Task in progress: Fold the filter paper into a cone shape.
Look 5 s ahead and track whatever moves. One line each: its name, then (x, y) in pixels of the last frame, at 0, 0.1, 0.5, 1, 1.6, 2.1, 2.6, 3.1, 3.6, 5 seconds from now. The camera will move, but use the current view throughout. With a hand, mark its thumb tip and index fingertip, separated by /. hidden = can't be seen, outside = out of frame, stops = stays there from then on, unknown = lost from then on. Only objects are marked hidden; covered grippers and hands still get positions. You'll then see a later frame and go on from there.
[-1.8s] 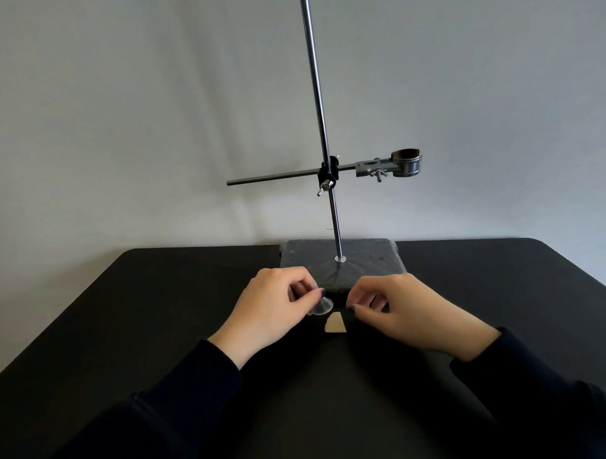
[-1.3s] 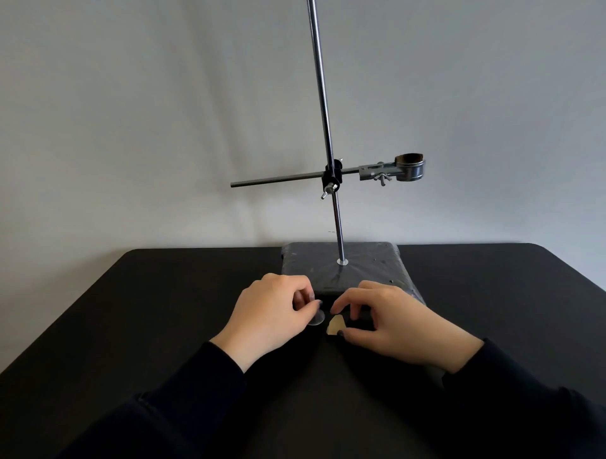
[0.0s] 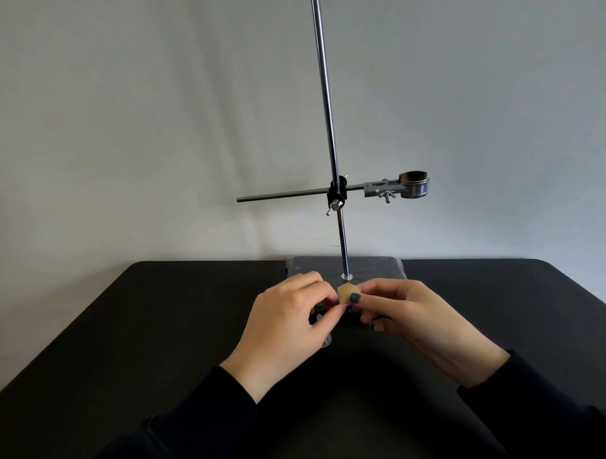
tan filter paper: (347, 293) (349, 293) (352, 293) (350, 293) (350, 291) (353, 278) (347, 279) (346, 283) (343, 288) (349, 277)
left hand: (344, 304)/(336, 306) (344, 304)/(336, 307) (340, 304)/(339, 307) (340, 303)/(343, 304) (341, 301)/(344, 301) (332, 284)/(346, 297) (336, 276)/(355, 301) (337, 281)/(353, 297) (332, 285)/(346, 284) (336, 292)/(343, 282)
right hand: (350, 296)/(342, 303) (350, 301)/(343, 303) (352, 303)/(345, 303) (356, 298)/(344, 301) (356, 294)/(347, 300) (362, 289)/(348, 285) (359, 288)/(339, 275) (357, 293)/(339, 282) (353, 297)/(340, 292) (354, 287)/(342, 284)

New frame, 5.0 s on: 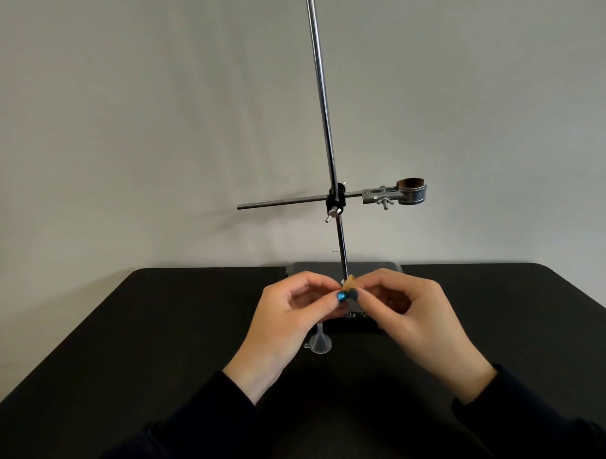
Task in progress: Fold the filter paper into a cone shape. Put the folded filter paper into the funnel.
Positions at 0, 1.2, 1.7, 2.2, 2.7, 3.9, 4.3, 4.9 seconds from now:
small clear plastic funnel: (320, 342) (335, 285) (342, 285) (344, 290) (341, 301) (345, 309) (347, 314) (357, 301)
tan filter paper: (348, 284) (367, 269) (348, 281) (347, 286) (342, 294) (345, 308) (347, 312) (357, 296)
left hand: (336, 298)/(343, 289) (317, 292)/(327, 287) (327, 296)/(338, 286) (335, 302)/(341, 294) (332, 284)/(346, 295) (333, 301)/(346, 298) (334, 305)/(350, 303) (334, 288)/(355, 301)
right hand: (354, 293)/(342, 291) (373, 272)/(370, 275) (360, 290)/(345, 282) (354, 299)/(341, 283) (353, 304)/(335, 297) (353, 295)/(355, 308) (354, 297)/(356, 316) (368, 284)/(376, 310)

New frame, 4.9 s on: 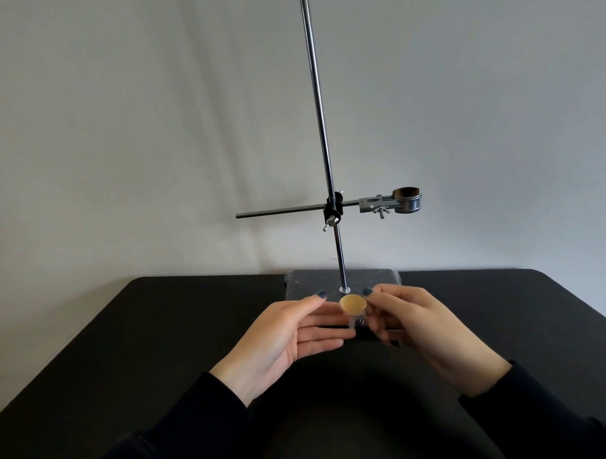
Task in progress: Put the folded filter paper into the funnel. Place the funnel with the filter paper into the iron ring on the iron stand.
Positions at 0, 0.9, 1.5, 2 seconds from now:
small clear plastic funnel: (353, 309) (417, 161) (410, 191) (407, 195)
tan filter paper: (353, 304) (419, 157) (410, 187) (407, 191)
left hand: (330, 296)/(351, 309) (299, 283)/(328, 309) (293, 281)/(324, 311) (294, 279)/(324, 309)
right hand: (364, 292)/(372, 318) (436, 153)/(426, 166) (424, 181)/(422, 192) (430, 177)/(428, 202)

